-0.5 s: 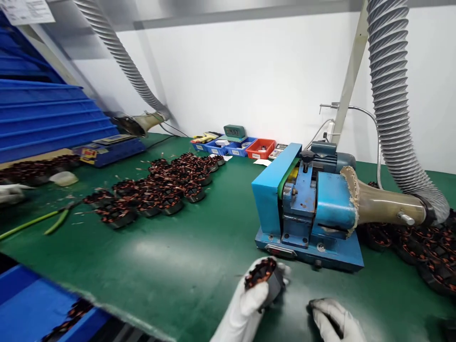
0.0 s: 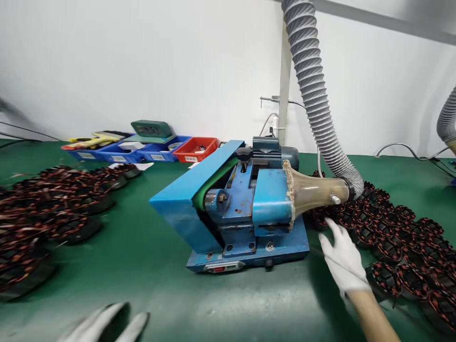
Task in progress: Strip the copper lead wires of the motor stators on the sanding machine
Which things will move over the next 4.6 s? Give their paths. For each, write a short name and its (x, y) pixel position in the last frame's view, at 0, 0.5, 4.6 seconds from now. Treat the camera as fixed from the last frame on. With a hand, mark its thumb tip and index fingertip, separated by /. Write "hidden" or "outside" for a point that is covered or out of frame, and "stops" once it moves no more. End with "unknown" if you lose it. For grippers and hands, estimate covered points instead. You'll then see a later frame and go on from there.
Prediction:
black copper-wound motor stator: hidden (310, 305) (281, 309)
right hand: (320, 236)/(321, 224) (318, 301)/(321, 288) (280, 290)/(279, 266)

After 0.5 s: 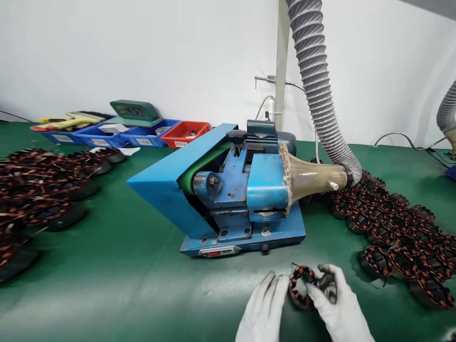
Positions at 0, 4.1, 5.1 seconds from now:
black copper-wound motor stator: (304, 287) (276, 292) (264, 251)
right hand: (312, 283)/(315, 271) (275, 274)/(274, 251) (272, 235)/(263, 238)

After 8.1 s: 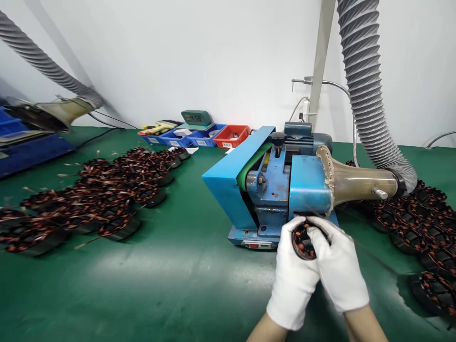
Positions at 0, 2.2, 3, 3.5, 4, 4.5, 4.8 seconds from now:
black copper-wound motor stator: (309, 239) hidden hidden (312, 286) (312, 242) (312, 254) (313, 239)
right hand: (314, 231)/(303, 226) (383, 275)/(370, 270) (407, 246)/(389, 238) (348, 231)/(341, 225) (312, 228)/(305, 222) (314, 243)/(307, 234) (314, 230)/(307, 226)

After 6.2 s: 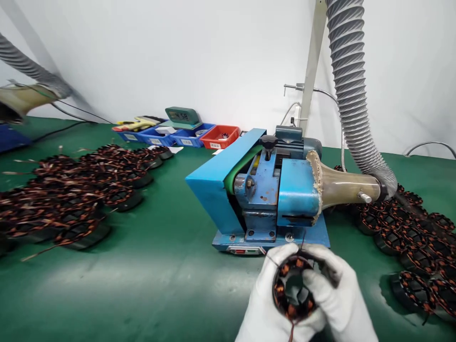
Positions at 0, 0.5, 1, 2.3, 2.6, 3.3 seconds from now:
black copper-wound motor stator: (296, 287) (293, 259) (294, 302) (295, 247) (300, 243) hidden
left hand: (295, 268)/(293, 257) (289, 240)/(288, 237) (303, 310)/(298, 267) (288, 228)/(293, 232) (297, 229)/(299, 228) unknown
right hand: (306, 260)/(304, 246) (295, 243)/(289, 236) (326, 235)/(322, 238) (298, 241)/(291, 233) (302, 236)/(295, 229) (339, 259)/(329, 263)

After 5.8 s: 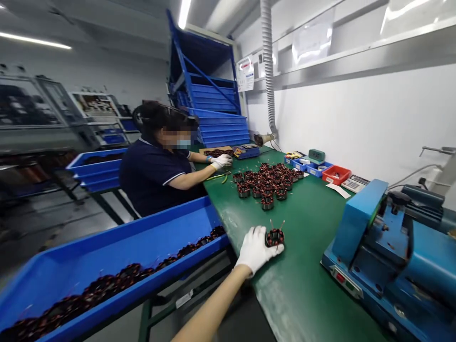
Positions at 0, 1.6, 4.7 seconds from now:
left hand: (274, 237)/(270, 229) outside unknown

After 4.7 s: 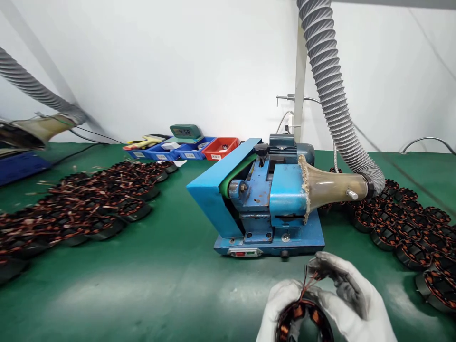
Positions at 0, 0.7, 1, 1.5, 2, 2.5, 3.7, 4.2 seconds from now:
black copper-wound motor stator: hidden hidden (291, 288) (285, 239) (286, 248) (288, 278) (295, 309) (295, 325)

